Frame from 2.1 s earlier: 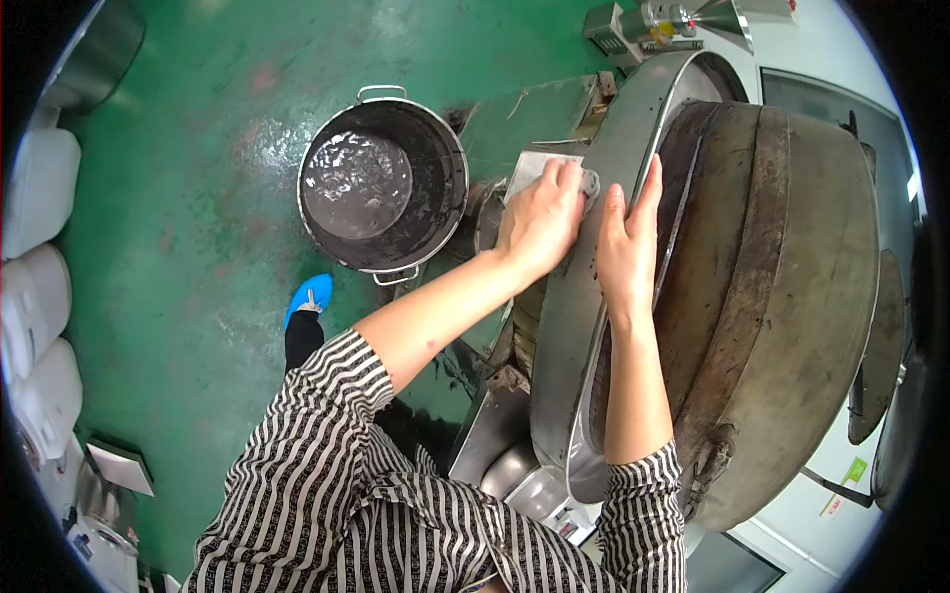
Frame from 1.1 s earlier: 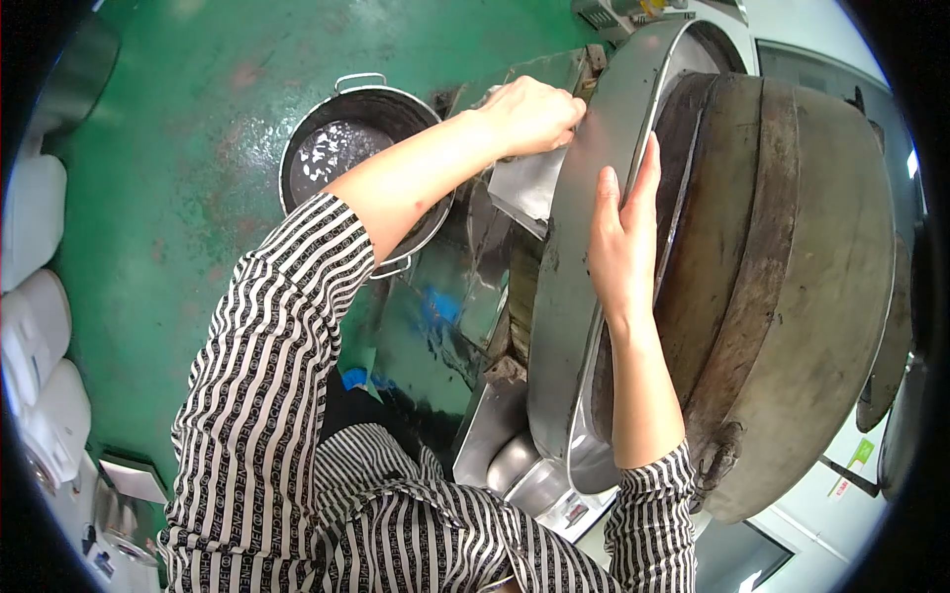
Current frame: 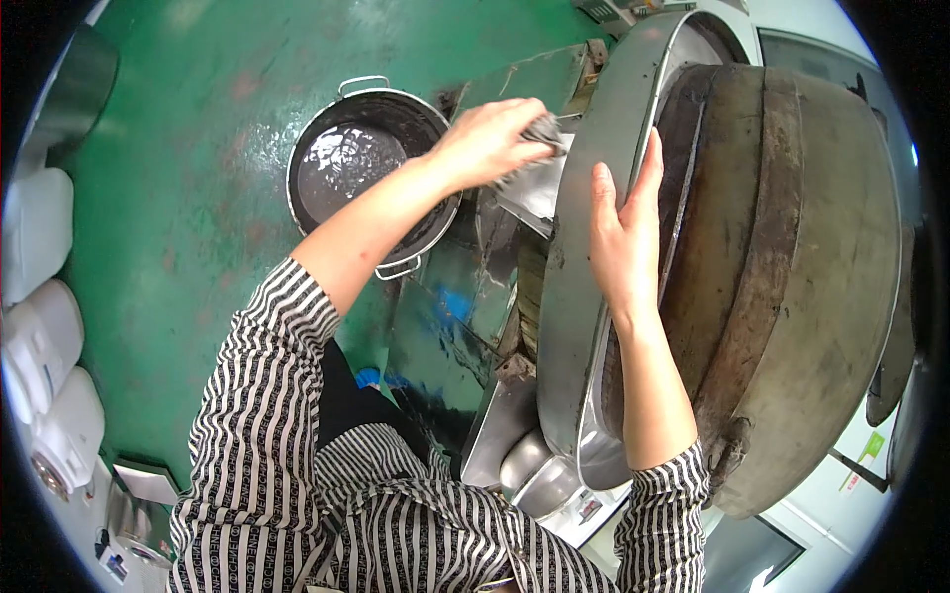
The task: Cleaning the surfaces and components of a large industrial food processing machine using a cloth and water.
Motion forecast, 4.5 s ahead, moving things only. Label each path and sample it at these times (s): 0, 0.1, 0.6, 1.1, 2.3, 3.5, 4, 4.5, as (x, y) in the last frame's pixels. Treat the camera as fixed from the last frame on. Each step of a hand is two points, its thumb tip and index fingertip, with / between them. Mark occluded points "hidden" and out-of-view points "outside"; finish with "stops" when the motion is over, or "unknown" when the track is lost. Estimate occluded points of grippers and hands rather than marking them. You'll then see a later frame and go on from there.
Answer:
gray cleaning cloth: (540, 139) (555, 158) (548, 211) (537, 209) (499, 186) (558, 274) (602, 296) (567, 106)
left hand: (543, 149)/(539, 120) (556, 173)/(557, 143) (550, 213)/(564, 185) (533, 233)/(545, 206) (492, 189)/(514, 187) (550, 273)/(550, 250) (620, 313)/(619, 283) (564, 97)/(548, 86)

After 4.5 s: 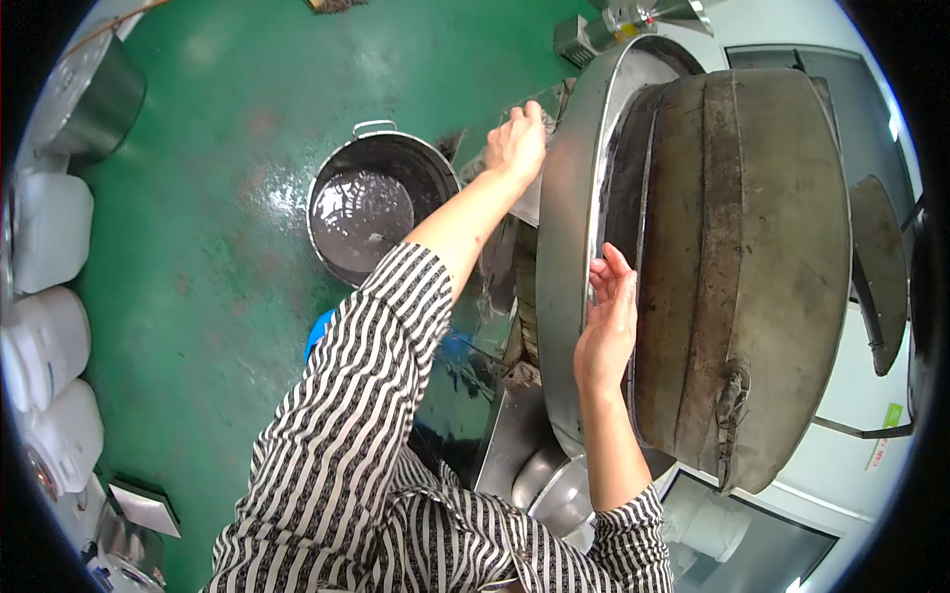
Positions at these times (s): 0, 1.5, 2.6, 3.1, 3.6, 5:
gray cleaning cloth: (540, 130) (506, 450) (516, 446) (533, 460) (539, 487) (563, 436)
left hand: (537, 124)/(524, 116) (525, 417)/(513, 411) (504, 437)/(510, 424) (526, 449)/(524, 434) (538, 457)/(528, 452) (541, 449)/(533, 422)
right hand: (634, 273)/(603, 250) (527, 452)/(522, 443) (512, 467)/(528, 450) (534, 473)/(545, 469) (568, 491)/(562, 481) (569, 445)/(559, 429)

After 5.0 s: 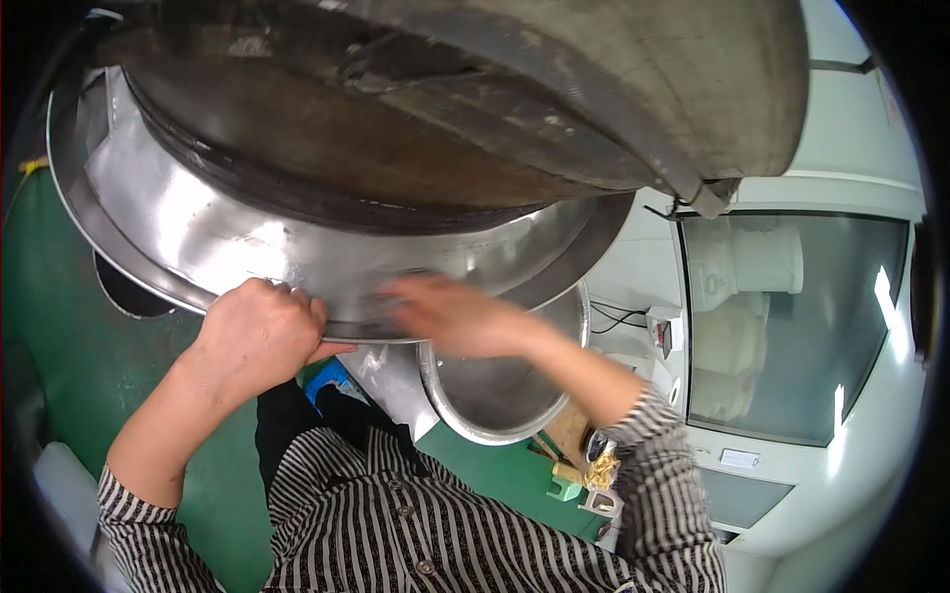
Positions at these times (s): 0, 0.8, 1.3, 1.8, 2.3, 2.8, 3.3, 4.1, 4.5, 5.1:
gray cleaning cloth: (398, 301) (491, 278) (471, 295) (185, 253) (254, 243) (153, 101) (211, 107) outside (207, 41) outside
left hand: (341, 353)/(292, 330) (331, 348)/(268, 330) (326, 338)/(282, 303) (117, 191)/(112, 152) (100, 116)/(94, 144) (108, 91)/(114, 108) (108, 154)/(108, 155) (126, 162)/(116, 178) (131, 174)/(123, 188) (128, 174)/(120, 194)
right hand: (407, 312)/(395, 294) (506, 272)/(506, 273) (469, 305)/(468, 305) (161, 253)/(165, 237) (278, 289)/(250, 268) (164, 149)/(155, 133) (203, 180)/(195, 150) (171, 26)/(175, 9) (195, 96)/(196, 61) outside

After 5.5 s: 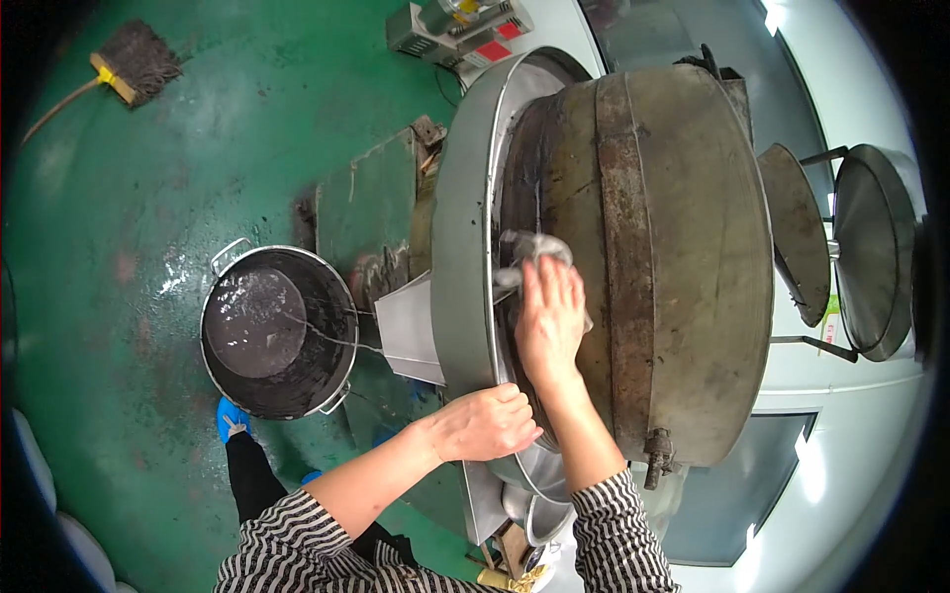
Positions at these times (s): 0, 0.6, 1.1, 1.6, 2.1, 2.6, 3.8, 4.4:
gray cleaning cloth: (537, 259) (512, 297) (504, 209) (486, 301) (487, 298) (485, 287) (470, 365) (515, 386)
left hand: (532, 428)/(510, 430) (534, 427)/(513, 429) (530, 426)/(513, 425) (529, 421)/(511, 421) (526, 418)/(510, 415) (527, 422)/(512, 419) (280, 466)/(277, 448) (310, 452)/(305, 447)
right hand: (532, 286)/(536, 255) (489, 316)/(489, 293) (479, 236)/(480, 227) (467, 340)/(481, 301) (478, 336)/(480, 303) (483, 328)/(483, 304) (472, 408)/(491, 358) (530, 396)/(541, 358)

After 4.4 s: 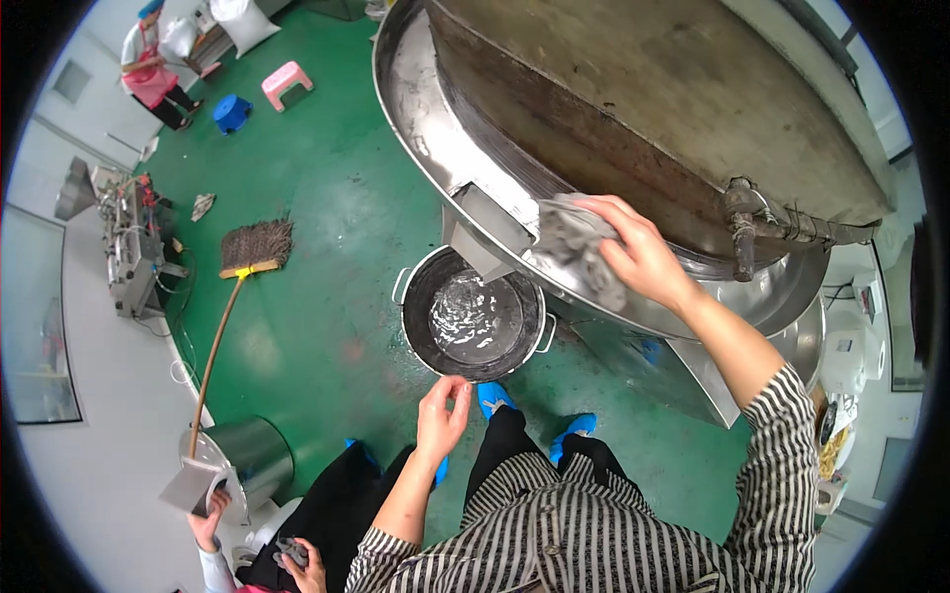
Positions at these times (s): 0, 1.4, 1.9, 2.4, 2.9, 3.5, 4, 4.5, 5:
gray cleaning cloth: (576, 245) hidden hidden (541, 208) (513, 226) (495, 219) stops
left hand: (470, 385)/(467, 384) (492, 382)/(492, 385) (507, 382)/(507, 384) (495, 388)/(497, 390) (462, 231)/(444, 220) (476, 195)/(470, 198) (475, 198)/(468, 200) (472, 205)/(457, 214) (476, 251)/(464, 234)
right hand: (603, 244)/(579, 204) (500, 153)/(499, 124) (500, 138)/(504, 128) (559, 218)/(535, 182) (523, 225)/(508, 208) (510, 246)/(492, 211) (507, 245)/(493, 213) (507, 246)/(492, 211) (509, 245)/(494, 205)

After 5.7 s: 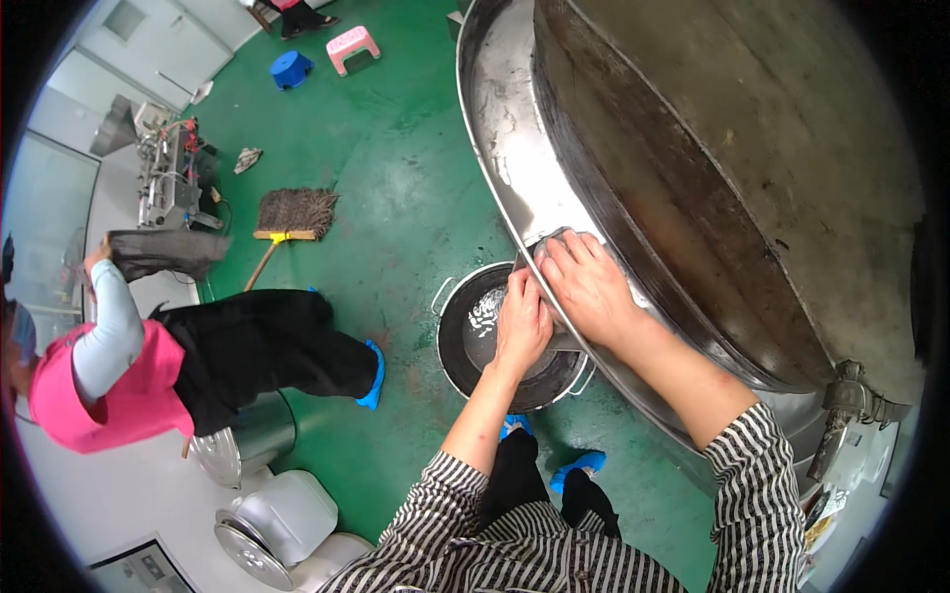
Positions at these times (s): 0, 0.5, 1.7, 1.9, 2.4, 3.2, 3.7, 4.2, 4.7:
gray cleaning cloth: (549, 255) (558, 258) (565, 289) (563, 307) (568, 318) (570, 308) (570, 311) (563, 319) (568, 324)
left hand: (542, 299)/(534, 257) (547, 298)/(547, 241) (542, 305)/(530, 270) (541, 319)/(556, 291) (554, 338)/(564, 311) (561, 335)/(576, 312) (559, 331)/(575, 312) (568, 351)/(576, 321) (577, 360)/(585, 322)
right hand: (556, 288)/(548, 259) (574, 312)/(565, 277) (609, 375)/(607, 333) (611, 364)/(609, 318) (637, 356)/(639, 323) (628, 350)/(610, 317) (617, 357)/(617, 337) (627, 344)/(642, 342) (632, 345)/(639, 322)

